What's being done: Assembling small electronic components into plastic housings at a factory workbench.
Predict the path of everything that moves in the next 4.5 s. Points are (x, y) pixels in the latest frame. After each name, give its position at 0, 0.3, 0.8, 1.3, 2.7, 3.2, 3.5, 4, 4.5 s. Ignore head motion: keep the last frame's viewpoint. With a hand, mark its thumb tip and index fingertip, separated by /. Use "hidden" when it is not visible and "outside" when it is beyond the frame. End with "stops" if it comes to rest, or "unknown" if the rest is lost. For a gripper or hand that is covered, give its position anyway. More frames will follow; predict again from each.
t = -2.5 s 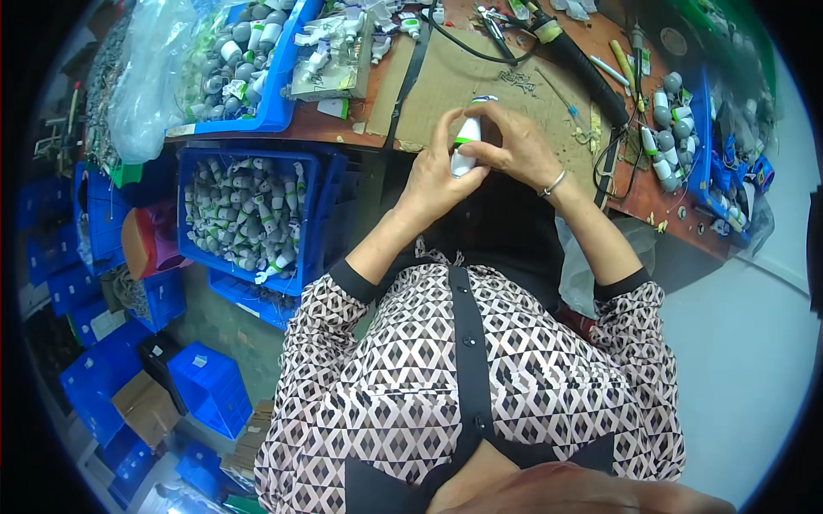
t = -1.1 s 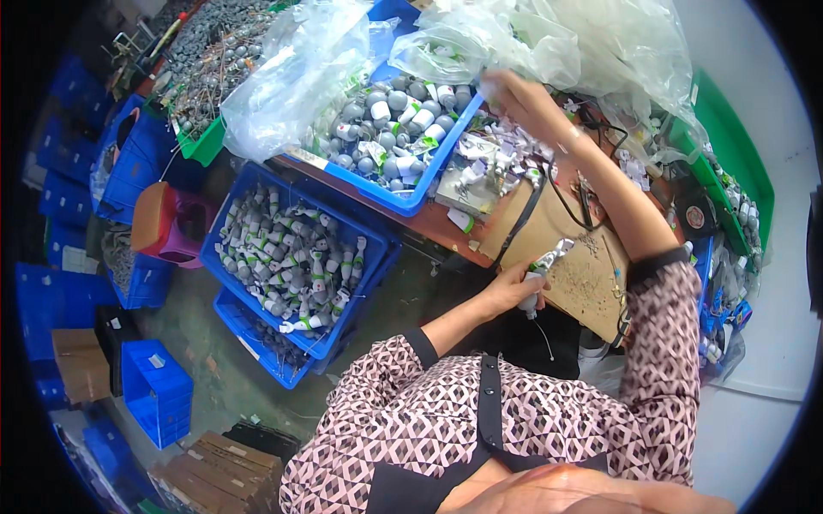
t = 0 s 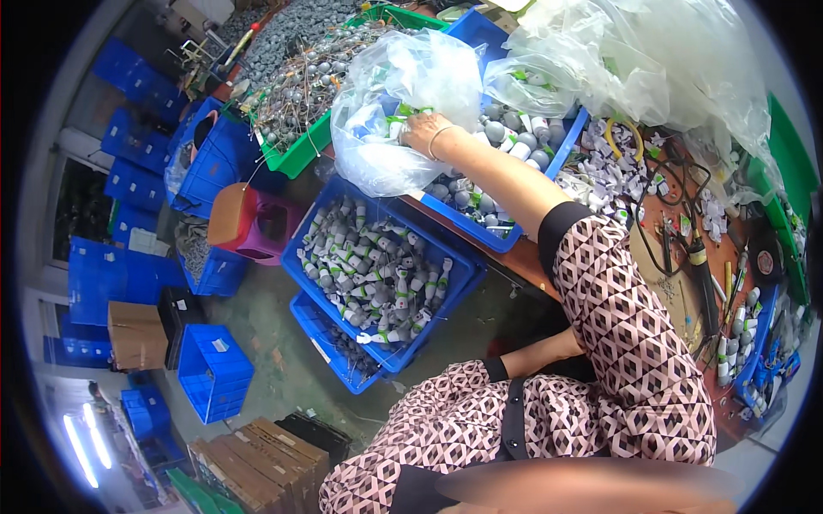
white, grey and green toy arm assembly: hidden hidden (611, 326) (608, 309) (628, 319) (632, 323) (628, 334) (632, 349) (616, 335)
white cover shell with green rim: hidden hidden (478, 124) (649, 321) (655, 335) (655, 335) (653, 334) (651, 332) (648, 330)
left hand: (603, 319)/(611, 289) (599, 328)/(611, 299) (615, 333)/(619, 310) (611, 310)/(615, 305) (633, 318)/(639, 308) (635, 329)/(641, 306) (632, 341)/(639, 316) (633, 358)/(642, 322) (622, 338)/(626, 315)
right hand: (416, 142)/(414, 138) (418, 146)/(421, 145) (474, 138)/(472, 125) (655, 319)/(655, 324) (627, 346)/(622, 335) (634, 352)/(622, 341) (658, 336)/(653, 327) (643, 341)/(640, 345) (659, 331)/(660, 318)

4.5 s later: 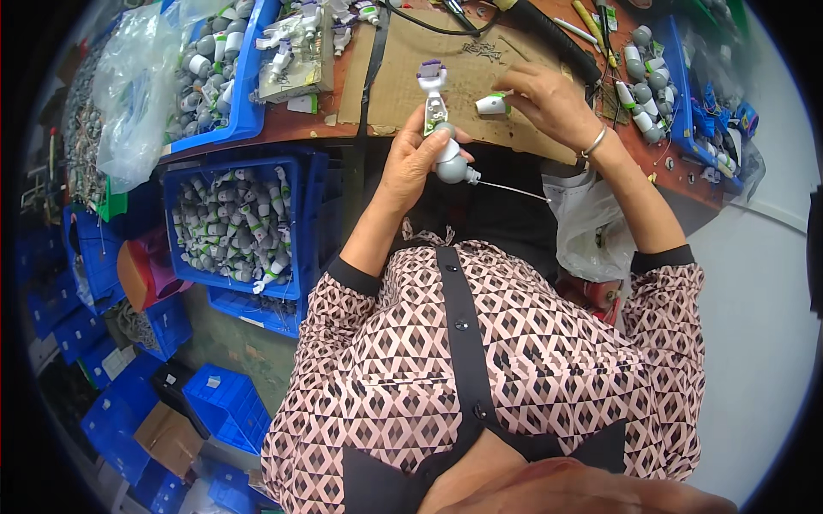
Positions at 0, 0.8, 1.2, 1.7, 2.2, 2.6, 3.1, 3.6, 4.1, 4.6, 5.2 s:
white, grey and green toy arm assembly: (442, 130) (455, 133) (463, 134) (477, 137) (487, 147) (463, 170) (462, 185) (424, 187) (440, 162) (445, 169) (430, 125)
white cover shell with green rim: (491, 105) (467, 124) (473, 127) (478, 140) (486, 150) (461, 171) (459, 187) (432, 167) (438, 163) (443, 172) (433, 113)
left hand: (447, 129)/(448, 103) (464, 143)/(456, 103) (476, 152)/(452, 105) (490, 163)/(466, 94) (492, 177)/(478, 103) (472, 181)/(467, 157) (467, 190)/(451, 187) (426, 151)/(454, 184) (449, 165)/(441, 155) (449, 173)/(437, 169) (447, 142)/(425, 97)
right hand: (507, 100)/(500, 85) (465, 123)/(471, 126) (468, 128)/(475, 129) (473, 131)/(466, 115) (502, 132)/(488, 116) (487, 158)/(489, 158) (476, 176)/(477, 173) (433, 125)/(437, 140) (464, 156)/(467, 145) (465, 162)/(464, 152) (453, 118)/(449, 77)

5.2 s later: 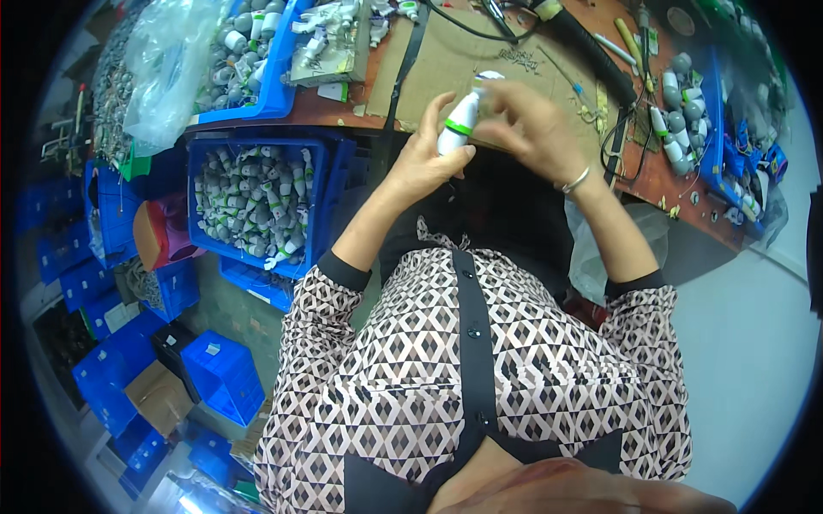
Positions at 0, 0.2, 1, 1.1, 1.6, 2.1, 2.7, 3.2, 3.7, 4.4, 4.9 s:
white, grey and green toy arm assembly: (458, 128) (470, 117) (463, 116) (444, 113) (443, 123) (443, 55) hidden hidden hidden hidden hidden
white cover shell with green rim: (462, 117) (475, 104) (139, 35) hidden hidden hidden hidden hidden hidden hidden hidden
clear plastic bag of green and white shells: (170, 71) (170, 71) (170, 71) (170, 71) (170, 71) (170, 71) (170, 71) (170, 71) (170, 71) (154, 96) (161, 84)
left hand: (472, 148)/(456, 100) (479, 143)/(457, 85) (465, 111)/(465, 103) (438, 106)/(445, 103) (433, 86)/(457, 96) (408, 47)/(426, 31) (450, 99)/(449, 85) (472, 99)/(470, 87) (257, 34)/(262, 22) (226, 75)/(229, 72) (226, 55)/(216, 52)
right hand: (480, 125)/(481, 83) (474, 123)/(479, 90) (154, 32)/(150, 13) (163, 34)/(168, 20) (470, 83)/(466, 75) (448, 95)/(454, 51) unknown

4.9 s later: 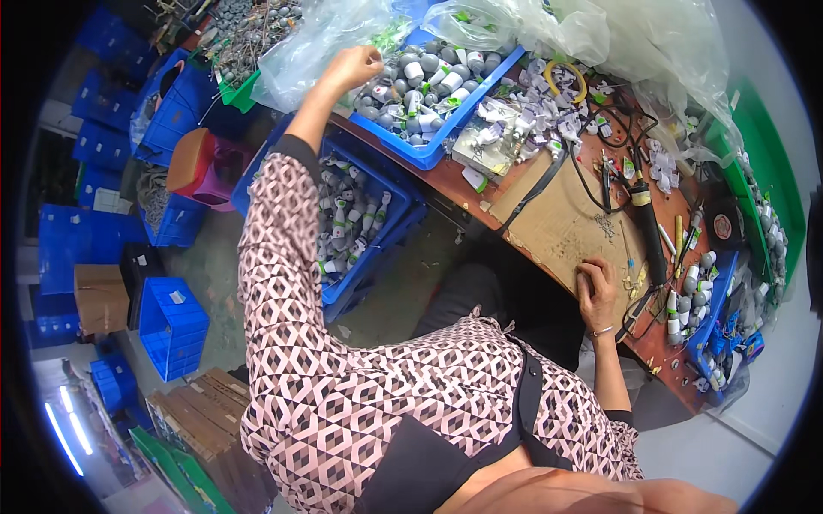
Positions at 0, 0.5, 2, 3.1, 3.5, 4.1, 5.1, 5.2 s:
wired grey ball joints with green tip: hidden (369, 38) (547, 157) (555, 218) (556, 217) (553, 204) stops
small white housing half with red insert: hidden hidden hidden (590, 126) (593, 130) (573, 240) stops
clear plastic bag of green and white shells: (324, 51) (326, 39) (356, 45) stops
left hand: (388, 74)/(377, 63) (387, 44)/(372, 31) (560, 167)/(564, 152) (554, 194)/(547, 179) (562, 223)/(566, 201) (550, 216)/(562, 191) (566, 250)/(576, 238) (565, 249)/(573, 241)
right hand: (583, 277)/(584, 269) (580, 276)/(582, 268) (567, 231)/(558, 222) (592, 128)/(591, 119) (594, 131)/(602, 123) (588, 207)/(594, 197) (605, 262)/(600, 255) (597, 266)/(595, 258)

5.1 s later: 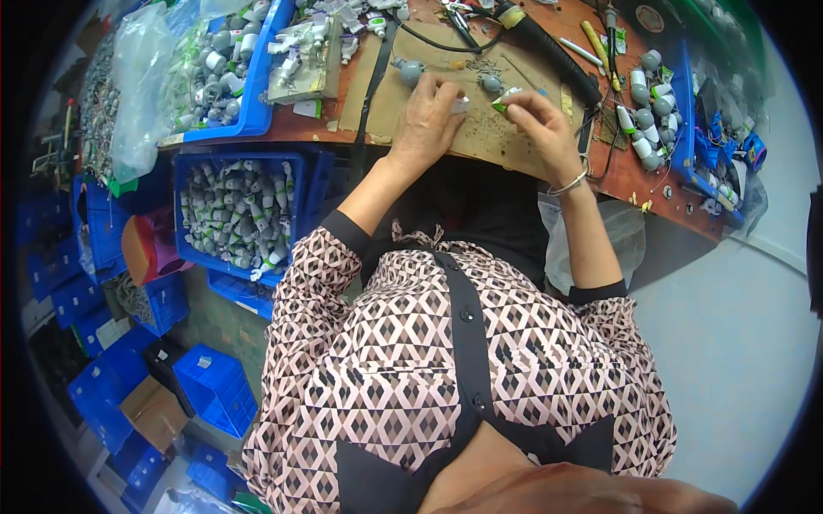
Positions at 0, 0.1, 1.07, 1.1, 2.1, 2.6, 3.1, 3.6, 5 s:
wired grey ball joints with green tip: (410, 72) (410, 72) (410, 72) (410, 72) (425, 63) (431, 136) (435, 184) (432, 191) (433, 167)
small white housing half with red insert: (459, 105) (456, 109) (452, 126) stops
left hand: (458, 117)/(459, 99) (457, 117)/(458, 103) (446, 137)/(441, 112) (447, 138)/(442, 112) (432, 66)/(430, 56) (449, 103)/(452, 112) (447, 154)/(449, 159) (443, 157)/(448, 162) (443, 134)/(447, 137)
right hand: (506, 107)/(499, 103) (500, 117)/(495, 109) (465, 123)/(463, 112) (470, 121)/(468, 110) (476, 75)/(472, 51) (484, 107)/(483, 93) (468, 143)/(468, 164) (466, 146)/(464, 163) (457, 128)/(470, 126)

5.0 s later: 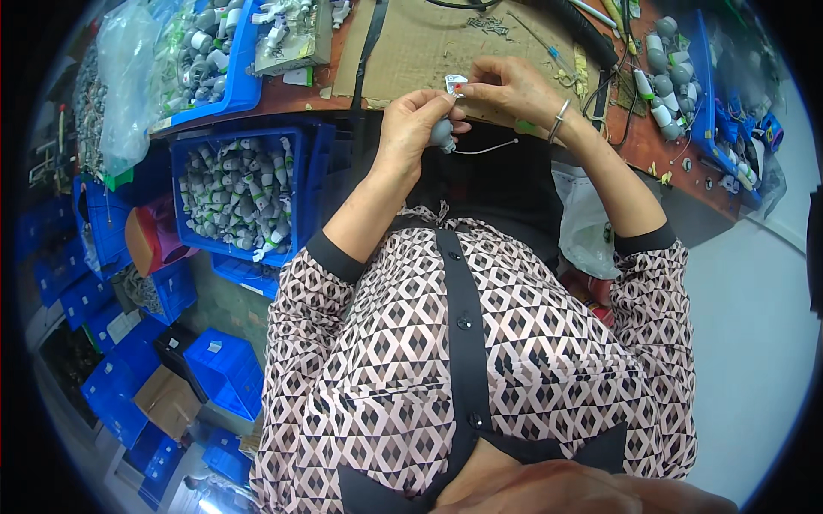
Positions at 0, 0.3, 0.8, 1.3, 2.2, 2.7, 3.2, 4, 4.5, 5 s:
wired grey ball joints with green tip: (440, 131) (437, 123) (445, 129) (446, 136) (458, 123) (453, 126) (444, 126) (433, 165) (442, 162) (435, 157)
small white housing half with red insert: (455, 85) (459, 85) (460, 86) (454, 86) (455, 86) (455, 86) (460, 85) (445, 124) (449, 116) (440, 116)
left hand: (450, 95)/(454, 100) (448, 90)/(451, 98) (453, 96)/(457, 102) (452, 101)/(459, 102) (443, 103)/(464, 97) (443, 113)/(458, 102) (442, 116)/(452, 103) (440, 125)/(448, 116) (450, 124)/(454, 108) (442, 119)/(446, 107)
right hand: (464, 89)/(479, 88) (460, 84)/(481, 82) (459, 87)/(480, 86) (464, 86)/(480, 91) (468, 84)/(482, 84) (458, 84)/(478, 81) (457, 81)/(478, 78) (458, 146)/(461, 113) (461, 139)/(457, 117) (481, 151)/(473, 119)

